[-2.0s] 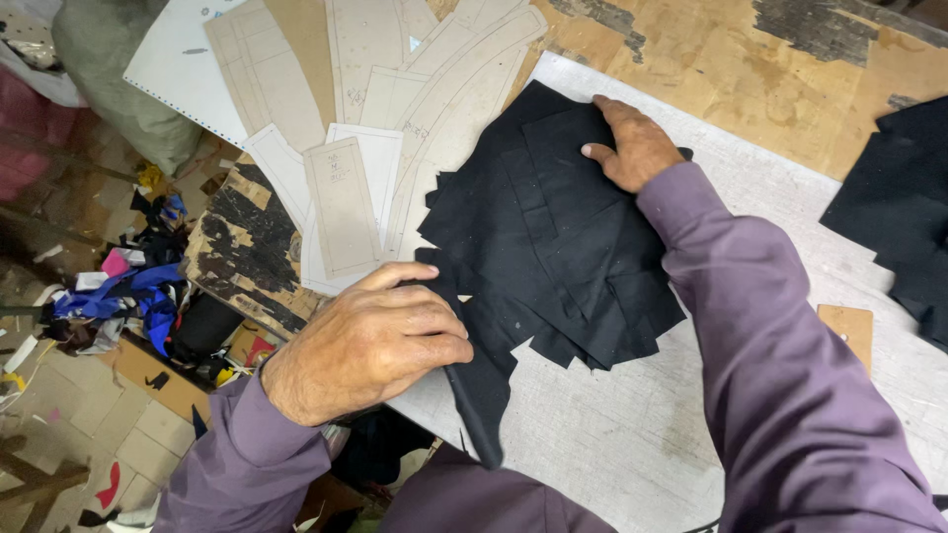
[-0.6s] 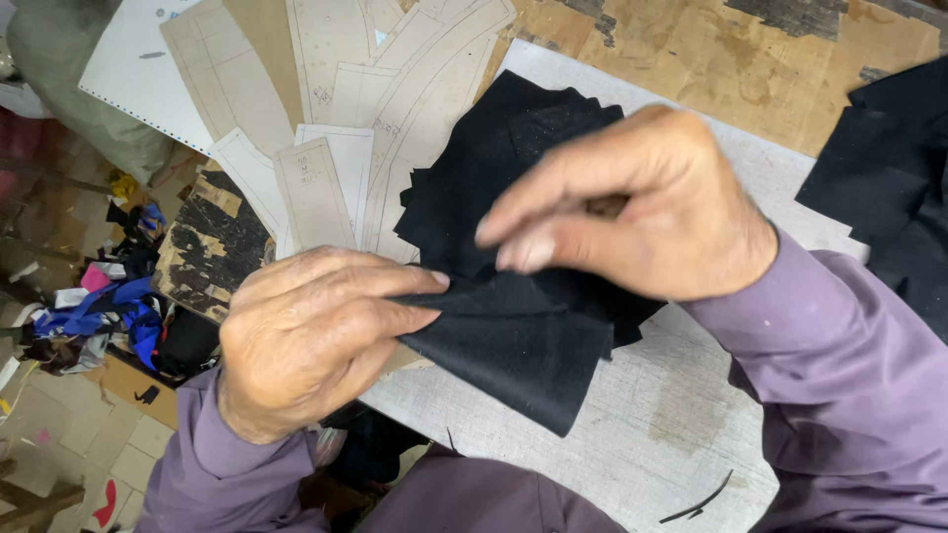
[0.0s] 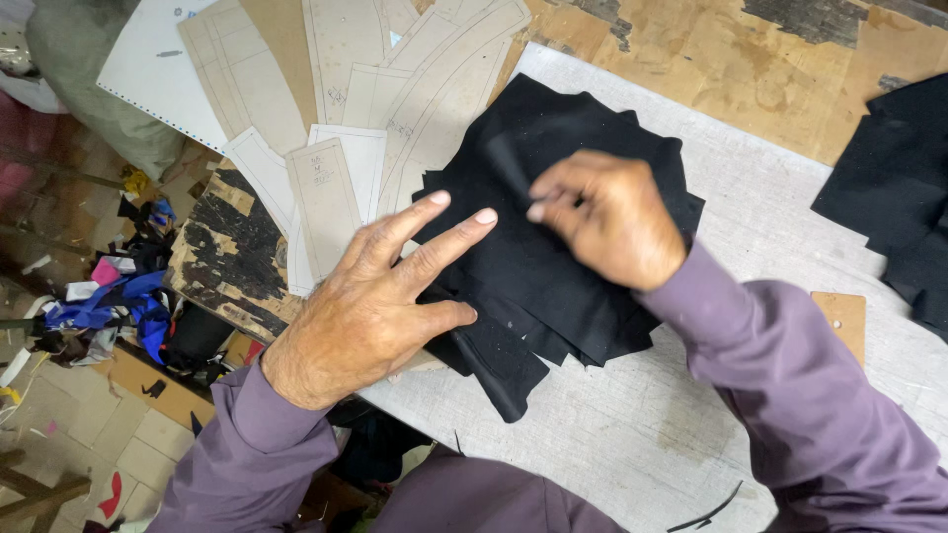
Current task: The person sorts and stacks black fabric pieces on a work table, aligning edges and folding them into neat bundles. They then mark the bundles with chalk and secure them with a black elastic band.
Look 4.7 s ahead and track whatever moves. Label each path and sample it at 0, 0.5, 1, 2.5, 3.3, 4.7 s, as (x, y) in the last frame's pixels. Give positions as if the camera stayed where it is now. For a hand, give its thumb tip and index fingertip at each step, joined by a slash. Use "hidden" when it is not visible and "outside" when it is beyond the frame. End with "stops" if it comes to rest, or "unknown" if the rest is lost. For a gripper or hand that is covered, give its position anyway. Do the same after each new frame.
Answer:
large black fabric panel with curved cutout: hidden (548, 203) (550, 200) (773, 341) (754, 326) (817, 411)
bunch of black fabric pieces: (489, 355) (444, 405) (432, 406) (496, 229) (545, 202) (548, 213)
left hand: (451, 328)/(454, 318) (365, 391)/(396, 377) (351, 383)/(377, 374) (414, 179)/(401, 165) (500, 269)/(511, 259) (727, 325)/(711, 290)
right hand: (539, 212)/(540, 194) (637, 184)/(679, 137) (641, 177)/(676, 157) (652, 516)/(643, 455) (830, 287)/(879, 261) outside

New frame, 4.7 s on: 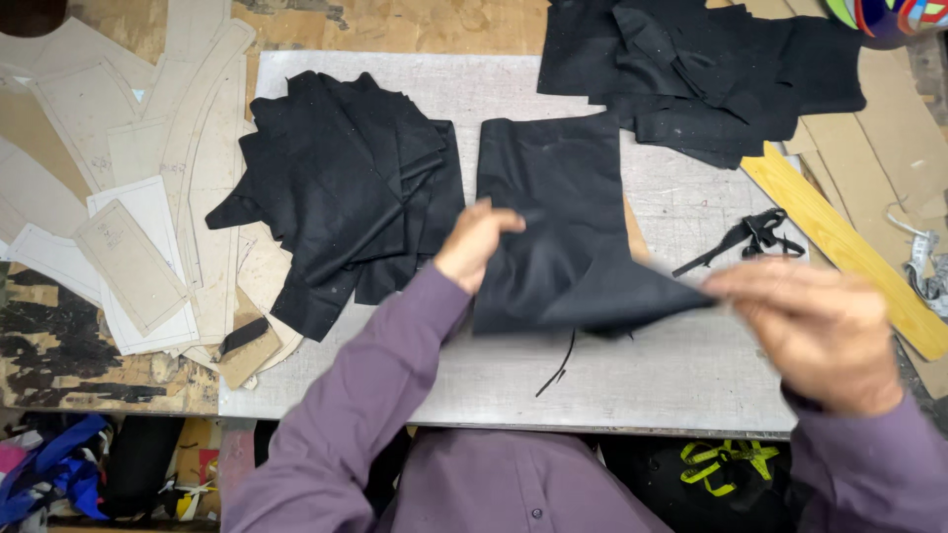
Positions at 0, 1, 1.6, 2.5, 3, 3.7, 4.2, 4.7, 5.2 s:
large black fabric panel with curved cutout: (560, 230) (558, 208) (572, 231) (547, 192) stops
rectangular black fabric piece: hidden hidden hidden (311, 185) (268, 182) (350, 300) (373, 285) (426, 295) (549, 320)
left hand: (526, 209)/(512, 190) (507, 284)/(481, 253) (520, 341)/(500, 309) (369, 263)/(368, 244) (387, 271)/(384, 265) (380, 331)/(375, 292) (427, 328)/(428, 331) (460, 320)/(433, 230) (471, 318)/(477, 298)
right hand: (740, 301)/(727, 286) (657, 375)/(640, 369) (650, 418)/(636, 411) (485, 347)/(482, 332) (464, 277)/(438, 264) (479, 302)/(464, 272) (420, 356)/(432, 300) (549, 313)/(536, 293) (686, 335)/(687, 297)

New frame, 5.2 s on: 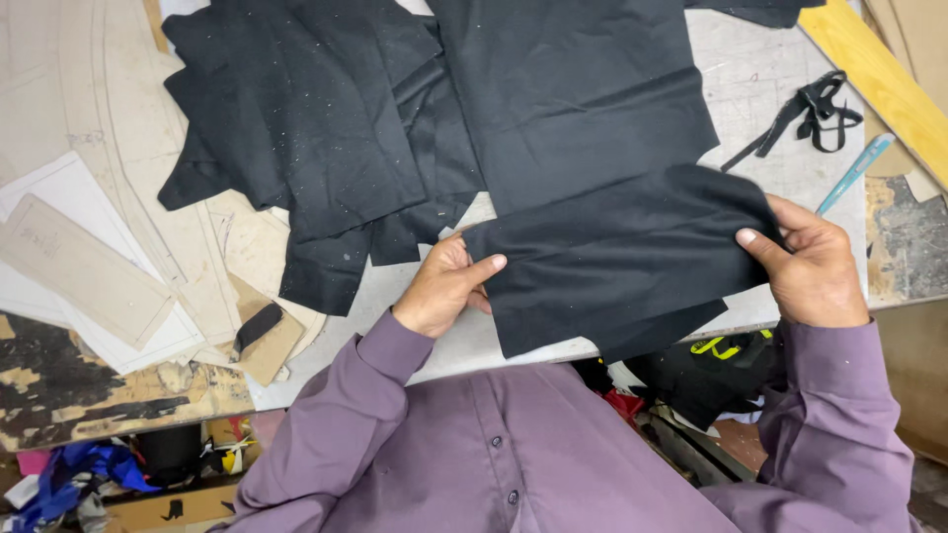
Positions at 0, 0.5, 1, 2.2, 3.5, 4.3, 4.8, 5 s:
rectangular black fabric piece: (622, 259) (615, 253) (606, 214) stops
speckled black fabric strip: (329, 118) (329, 118) (329, 118) (342, 109) (397, 304) (606, 248) stops
left hand: (502, 256)/(501, 230) (510, 273)/(480, 242) (517, 282)/(481, 242) (367, 228)/(355, 201) (379, 242)/(374, 217) (392, 225)/(378, 194) (415, 236)/(409, 208) (518, 267)/(516, 217)
right hand: (737, 235)/(737, 193) (715, 236)/(736, 200) (546, 304)/(578, 215) (434, 204)/(428, 169) (488, 344)/(453, 319) (731, 231)/(744, 211) (631, 238)/(627, 198) (611, 238)/(606, 207)

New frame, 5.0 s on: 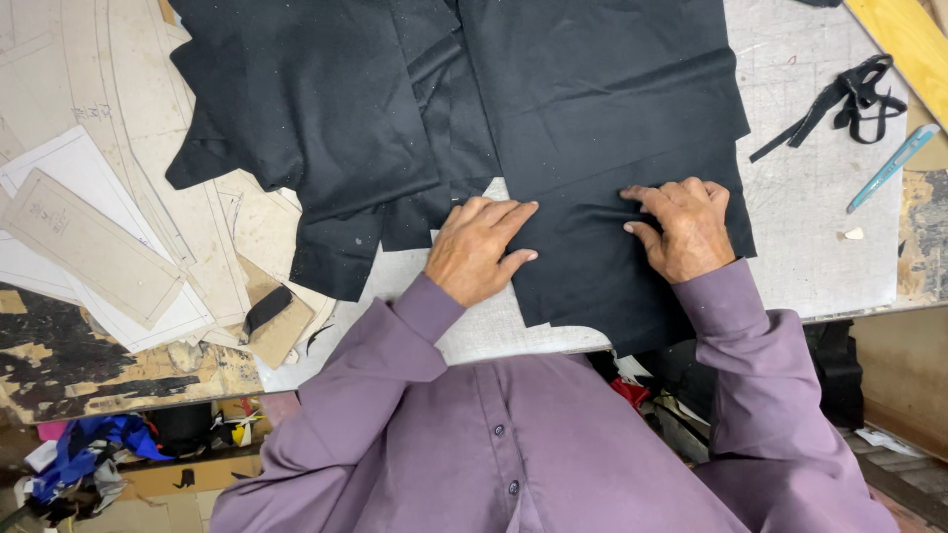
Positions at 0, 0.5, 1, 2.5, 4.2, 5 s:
rectangular black fabric piece: (629, 206) (629, 206) (629, 206) (692, 282) hidden hidden
speckled black fabric strip: (619, 237) (645, 273) (628, 240) (689, 271) (593, 235) (593, 235)
black fabric piece with curved corner: (326, 96) (326, 96) (326, 96) (326, 96) outside outside
long black fabric strip: hidden hidden hidden hidden (310, 81) (421, 44)
left hand: (531, 256)/(531, 204) (526, 294)/(545, 271) (532, 257)/(517, 249) (552, 295)/(559, 298) outside (337, 139)/(337, 108)
right hand: (627, 227)/(624, 196) (752, 260)/(762, 247) (728, 196)/(741, 176) (778, 233)/(770, 218) (407, 209)/(378, 174) outside

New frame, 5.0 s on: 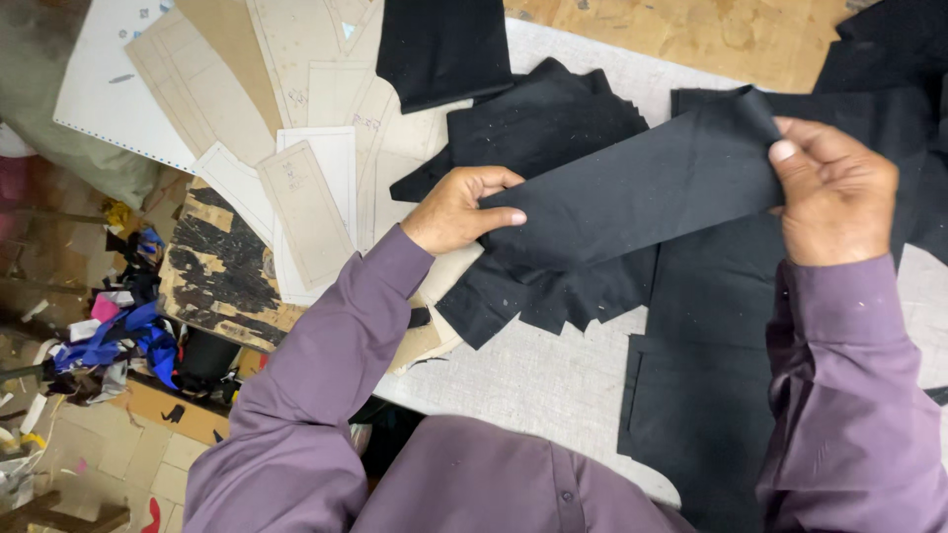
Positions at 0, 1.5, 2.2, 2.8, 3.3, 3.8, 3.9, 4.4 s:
long black fabric strip: (637, 185) (691, 303) (654, 395) stops
speckled black fabric piece: (541, 126) (541, 126) (541, 126) (549, 148) (558, 147) (521, 159) (523, 157) (531, 145)
left hand: (522, 216)/(534, 194) (570, 312)/(568, 284) (618, 390)/(625, 364) (515, 283)/(509, 255) (515, 243)/(487, 188) (478, 190)/(467, 165) (490, 191)/(477, 165) (535, 201)/(511, 159)
right hand: (777, 150)/(771, 128) (808, 297)/(829, 292) (732, 272)/(754, 245) (648, 134)/(653, 119) (642, 144)/(661, 122) (586, 191)/(600, 155) (571, 205)/(589, 162) (571, 179)/(567, 165)

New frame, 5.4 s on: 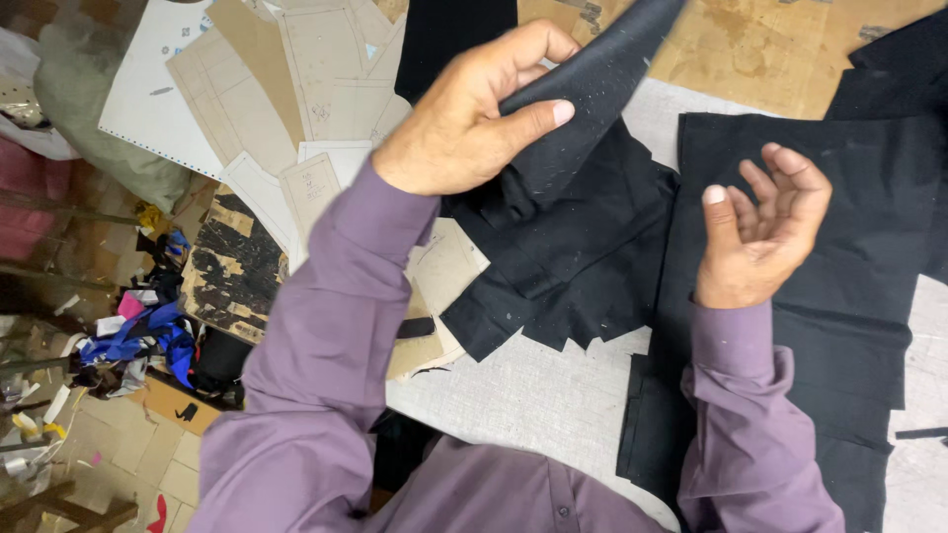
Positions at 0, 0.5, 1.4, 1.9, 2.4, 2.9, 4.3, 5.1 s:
speckled black fabric piece: (585, 104) (499, 163) (454, 67) stops
wide black fabric piece: (592, 230) (592, 230) (592, 230) (574, 183) (693, 308) (730, 345) (632, 403) (612, 366)
left hand: (561, 107)/(571, 85) (470, 70)/(479, 48) (477, 163)/(478, 127) (541, 188)/(537, 174) (587, 348)/(584, 345) (540, 280)/(539, 239) (540, 357)/(530, 298) (481, 311)/(485, 284)
right hand: (709, 195)/(774, 167) (671, 250)/(678, 230) (581, 249)/(569, 233) (691, 254)/(673, 235) (729, 340)/(738, 300) (809, 408)/(848, 368) (723, 473)/(741, 444) (748, 365)/(749, 348)

